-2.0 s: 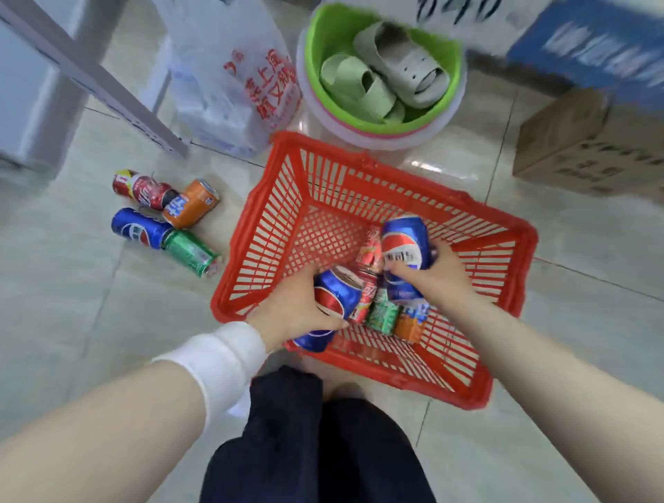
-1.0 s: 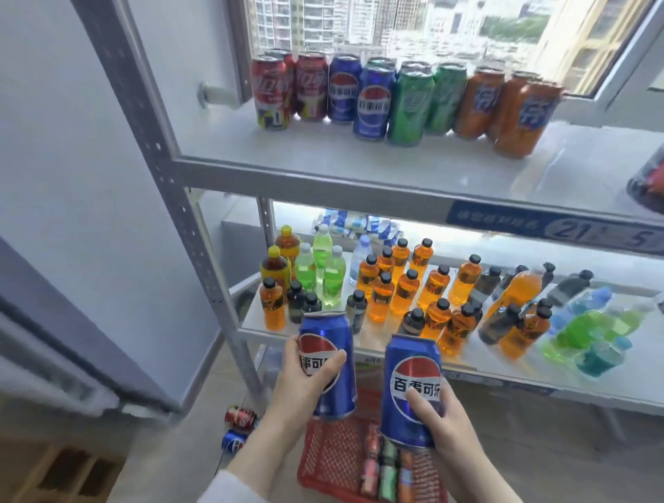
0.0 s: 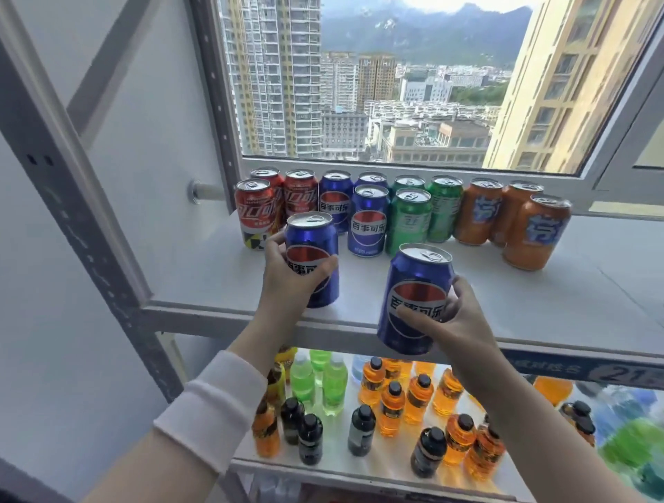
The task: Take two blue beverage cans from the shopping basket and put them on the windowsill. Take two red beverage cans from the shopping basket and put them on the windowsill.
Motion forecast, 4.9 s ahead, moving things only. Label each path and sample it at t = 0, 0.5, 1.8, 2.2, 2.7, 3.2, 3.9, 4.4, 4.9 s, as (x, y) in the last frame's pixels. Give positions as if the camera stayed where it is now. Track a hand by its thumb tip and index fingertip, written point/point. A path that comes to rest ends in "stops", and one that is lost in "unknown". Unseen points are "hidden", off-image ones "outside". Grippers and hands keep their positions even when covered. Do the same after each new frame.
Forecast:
blue Pepsi can: (312, 259) (326, 220) stops
blue Pepsi can: (415, 299) (387, 261) (372, 246) (369, 241) stops
left hand: (335, 259)/(297, 231) (345, 223)/(314, 198) (342, 204)/(330, 180) (365, 224)/(361, 199) (363, 223)/(359, 202) (359, 264)/(350, 237) outside outside outside
right hand: (397, 316)/(417, 276) (365, 276)/(397, 238) (364, 272)/(390, 242) (361, 265)/(386, 241) (361, 263)/(386, 240) (393, 309)/(423, 277) outside outside outside

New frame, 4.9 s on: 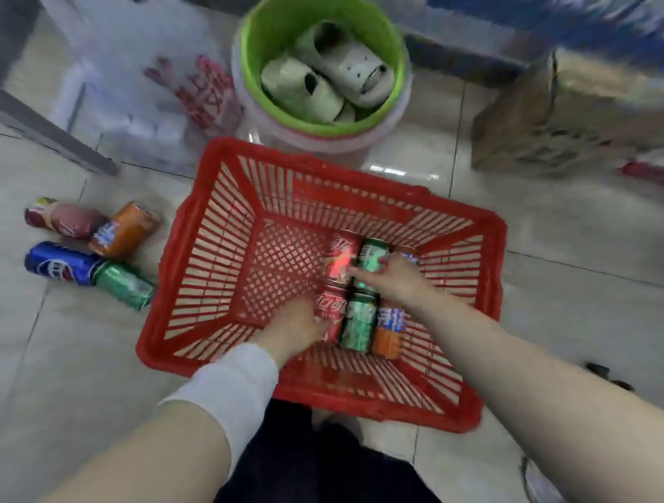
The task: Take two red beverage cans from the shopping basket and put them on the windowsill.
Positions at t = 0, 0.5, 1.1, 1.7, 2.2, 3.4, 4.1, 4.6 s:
red Coca-Cola can: (330, 314) (329, 315) (306, 320) hidden hidden hidden hidden hidden
red Coca-Cola can: (340, 258) (334, 258) (348, 247) hidden hidden hidden hidden hidden
left hand: (339, 321)/(325, 317) (343, 317)/(334, 290) (319, 338)/(311, 297) unknown
right hand: (348, 267)/(375, 266) (312, 240)/(345, 254) (323, 237)/(351, 223) unknown

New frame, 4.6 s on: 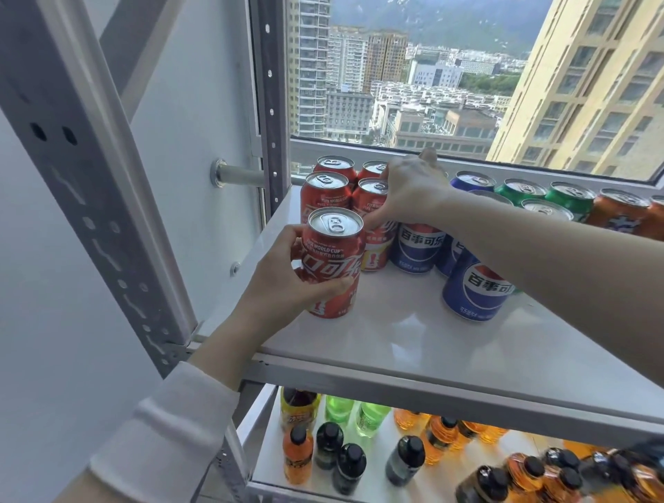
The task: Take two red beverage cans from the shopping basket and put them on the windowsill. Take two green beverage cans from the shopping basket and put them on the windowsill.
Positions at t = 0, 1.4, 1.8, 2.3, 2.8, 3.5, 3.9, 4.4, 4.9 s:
red Coca-Cola can: (332, 262) (373, 255) (372, 252) (360, 255) stops
red Coca-Cola can: (375, 224) (370, 200) (380, 205) stops
left hand: (351, 278)/(323, 230) (390, 273)/(365, 223) (392, 276)/(349, 223) (562, 398)/(513, 321) outside outside outside outside outside
right hand: (349, 224)/(387, 189) (373, 196)/(371, 179) (400, 167)/(400, 145) outside/(648, 345) outside outside outside outside outside

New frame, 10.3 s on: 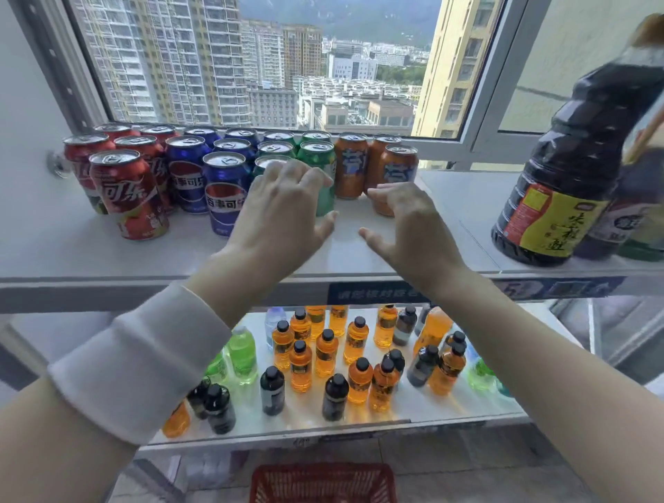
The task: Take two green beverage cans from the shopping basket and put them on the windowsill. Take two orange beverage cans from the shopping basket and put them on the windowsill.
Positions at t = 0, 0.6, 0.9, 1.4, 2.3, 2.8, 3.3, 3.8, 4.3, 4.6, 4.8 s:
orange Fanta can: hidden outside outside outside outside outside (354, 472) (365, 317) (364, 206) stops
orange Fanta can: hidden outside outside outside outside outside (433, 480) (453, 332) (428, 206) (419, 212) (418, 213)
left hand: (338, 207)/(328, 172) (377, 484)/(362, 449) outside outside outside outside (368, 474)/(366, 436) (387, 328)/(372, 291) (381, 211)/(364, 163) stops
right hand: (360, 231)/(373, 192) outside/(431, 480) outside outside outside outside (442, 501)/(419, 447) (454, 360)/(446, 293) (417, 218)/(434, 173) (409, 223)/(423, 183) (410, 223)/(421, 181)

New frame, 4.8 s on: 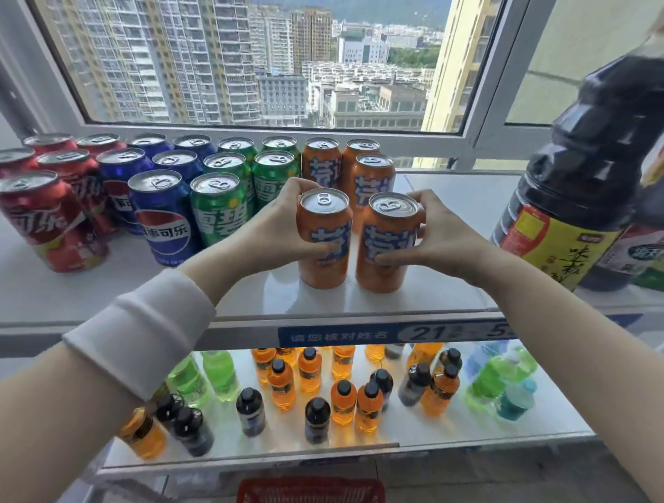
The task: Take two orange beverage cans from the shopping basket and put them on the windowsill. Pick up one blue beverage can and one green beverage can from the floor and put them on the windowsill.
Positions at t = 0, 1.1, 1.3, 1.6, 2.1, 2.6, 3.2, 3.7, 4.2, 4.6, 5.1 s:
orange Fanta can: (324, 238) (324, 194) (323, 195) (324, 195) (324, 195) (322, 195) (322, 195) hidden hidden hidden hidden
orange Fanta can: (387, 243) (386, 235) (382, 226) (379, 222) (379, 219) (376, 221) (376, 221) hidden hidden hidden hidden
left hand: (337, 246)/(324, 189) (333, 191)/(346, 151) (332, 192)/(346, 153) (331, 192)/(349, 154) (330, 194)/(348, 156) (322, 175)/(319, 124) outside outside outside outside outside
right hand: (375, 258)/(392, 204) (381, 236)/(375, 178) (383, 227)/(373, 170) (386, 222)/(379, 183) (393, 215)/(378, 181) (364, 204)/(379, 154) (9, 383)/(43, 295) outside outside outside outside

